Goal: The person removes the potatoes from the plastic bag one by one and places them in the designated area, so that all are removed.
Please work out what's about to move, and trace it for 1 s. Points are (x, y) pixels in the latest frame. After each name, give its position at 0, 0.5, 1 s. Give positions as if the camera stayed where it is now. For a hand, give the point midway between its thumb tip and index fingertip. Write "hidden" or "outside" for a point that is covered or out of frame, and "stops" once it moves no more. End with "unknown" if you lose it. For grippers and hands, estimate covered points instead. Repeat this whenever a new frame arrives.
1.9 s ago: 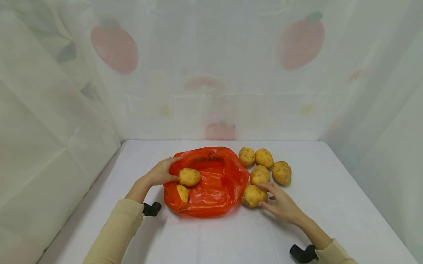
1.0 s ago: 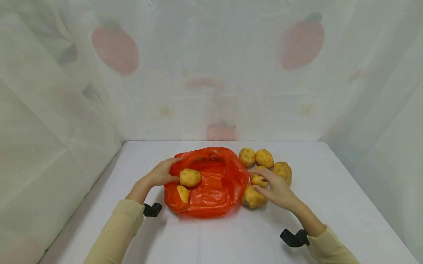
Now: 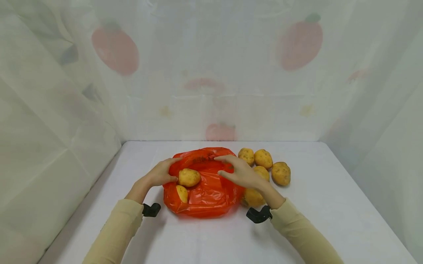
right hand: (211, 167) (201, 163) (195, 164)

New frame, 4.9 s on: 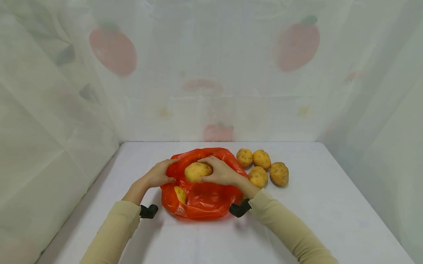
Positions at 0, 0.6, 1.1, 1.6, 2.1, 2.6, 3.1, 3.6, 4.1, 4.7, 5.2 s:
oval yellow potato: (198, 172) (208, 171) (221, 177) (238, 174) (252, 174) (269, 179) (280, 187) (281, 192) (279, 193) stops
right hand: (193, 172) (203, 171) (217, 176) (235, 175) (249, 175) (267, 180) (278, 188) (279, 192) stops

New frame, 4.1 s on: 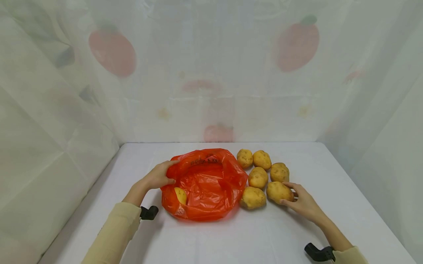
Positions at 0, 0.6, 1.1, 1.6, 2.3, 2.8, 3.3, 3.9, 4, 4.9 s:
right hand: (278, 193) (276, 192) (277, 192) (281, 189) (277, 180) (260, 178) (242, 173) (224, 171) (221, 171) (197, 166)

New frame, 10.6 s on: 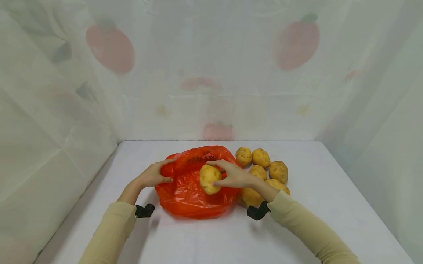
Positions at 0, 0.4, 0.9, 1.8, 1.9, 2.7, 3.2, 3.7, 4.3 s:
large yellow potato: (211, 179) (221, 178) (236, 182) (264, 194) (267, 196) (273, 207) stops
right hand: (205, 175) (215, 174) (233, 178) (264, 189) (266, 190) (272, 202) (272, 206) stops

